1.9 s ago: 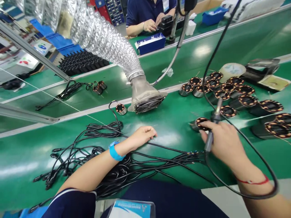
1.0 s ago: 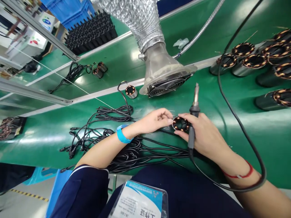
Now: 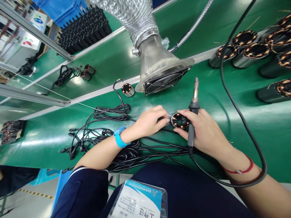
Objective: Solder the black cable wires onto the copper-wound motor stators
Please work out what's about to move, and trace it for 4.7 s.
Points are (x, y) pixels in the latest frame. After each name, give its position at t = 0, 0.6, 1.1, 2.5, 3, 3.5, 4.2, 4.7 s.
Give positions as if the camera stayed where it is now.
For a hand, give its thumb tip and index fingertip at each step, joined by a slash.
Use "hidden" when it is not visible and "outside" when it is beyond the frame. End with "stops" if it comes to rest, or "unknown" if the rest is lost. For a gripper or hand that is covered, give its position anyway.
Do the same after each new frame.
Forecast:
soldering iron: (193, 116) (194, 115) (196, 114) (277, 133) (227, 130) (219, 130) (213, 130) (216, 132)
copper-wound motor stator: (180, 121) (181, 120) (182, 118) (185, 115) stops
black power cable: (168, 130) (168, 130) (168, 130) (192, 131) (180, 145) (171, 145) (166, 138) (153, 135)
thin solder wire: (116, 114) (116, 113) (116, 113) (115, 113) (118, 115) (120, 110) (118, 116) (120, 115)
left hand: (168, 119)/(166, 123) (178, 120)/(172, 121) (166, 122)/(171, 125) (171, 131)/(170, 132) (180, 122)/(173, 129) (179, 128)/(174, 136) (185, 131)/(173, 132) (169, 115)/(166, 118)
right hand: (175, 126)/(176, 113) (177, 124)/(177, 111) (178, 124)/(178, 109) (223, 125)/(246, 104) (196, 130)/(205, 113) (185, 134)/(198, 114) (183, 129)/(195, 110) unknown

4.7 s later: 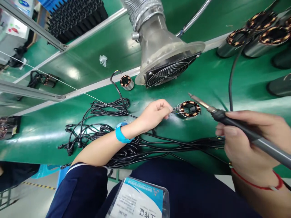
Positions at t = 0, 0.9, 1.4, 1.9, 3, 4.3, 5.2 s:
soldering iron: (228, 127) (230, 130) (227, 131) (227, 128) (198, 114) (228, 154) hidden
black power cable: (155, 131) (154, 132) (154, 131) (154, 131) (155, 132) (139, 118) (138, 117)
thin solder wire: (118, 110) (120, 110) (121, 110) (121, 110) (118, 108) (126, 108) (128, 109)
left hand: (172, 109)/(169, 112) (170, 109)/(169, 112) (171, 109)/(170, 111) (171, 108)/(169, 110) (172, 107)/(170, 109) (174, 113)/(172, 117) (174, 112)/(174, 116)

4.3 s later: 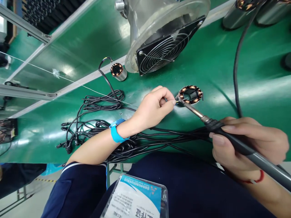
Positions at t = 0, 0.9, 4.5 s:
soldering iron: (236, 142) hidden (253, 122)
black power cable: (134, 110) (133, 109) (154, 130)
left hand: (172, 101)/(170, 106) (172, 100)/(172, 104) (174, 109)/(173, 110)

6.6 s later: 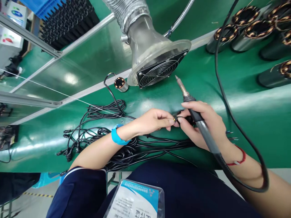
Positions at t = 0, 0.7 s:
soldering iron: (197, 118) (228, 125)
copper-wound motor stator: (186, 119) (128, 97)
black power cable: (148, 135) (118, 123)
thin solder wire: (116, 115) (59, 118)
left hand: (176, 122)/(174, 128) (124, 93)/(122, 86)
right hand: (179, 116)/(179, 106) (195, 119)/(212, 96)

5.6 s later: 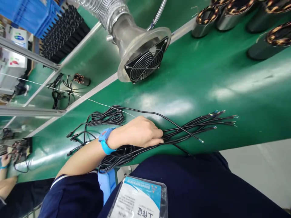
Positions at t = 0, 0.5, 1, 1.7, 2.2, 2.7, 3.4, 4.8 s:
soldering iron: hidden hidden outside (190, 99) (178, 98) (183, 94) (182, 94) (202, 87)
copper-wound motor stator: (271, 44) (271, 44) (271, 44) (178, 95) (169, 101) (172, 99) (172, 99) (181, 92)
black power cable: (170, 121) (179, 122) (183, 112) (154, 104) (154, 104) (160, 100) (164, 106) (178, 114)
thin solder wire: (114, 108) (114, 108) (114, 108) (100, 105) (108, 97) (112, 99) (119, 92) (118, 100)
left hand: (165, 143)/(151, 140) (169, 131)/(165, 130) (173, 113)/(169, 113) (158, 92)/(156, 96) (161, 97)/(161, 103) (165, 106)/(161, 104) (162, 96)/(161, 102) (167, 115)/(167, 114)

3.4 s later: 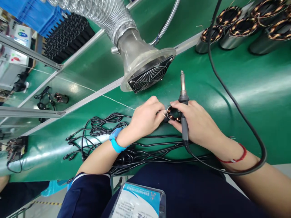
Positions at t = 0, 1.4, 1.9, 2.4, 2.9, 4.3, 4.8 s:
soldering iron: (184, 110) (205, 107) (281, 125) (225, 120) (210, 121) (216, 125) (218, 126)
copper-wound motor stator: (173, 113) (183, 108) stops
black power cable: (165, 120) (178, 128) (188, 122) (173, 136) (165, 137) (156, 130) (156, 130)
thin solder wire: (121, 104) (119, 109) (108, 114) (109, 119) (106, 121) (117, 115) (117, 115)
left hand: (163, 110)/(163, 115) (168, 128)/(167, 126) (175, 126)/(163, 124) (171, 112)/(165, 111) (182, 124)/(172, 125) (166, 109)/(164, 111) (166, 108)/(165, 111)
right hand: (170, 119)/(168, 106) (187, 115)/(186, 91) (220, 119)/(248, 92) (193, 120)/(201, 99) (178, 124)/(186, 107) (202, 123)/(199, 115) (204, 123)/(201, 115)

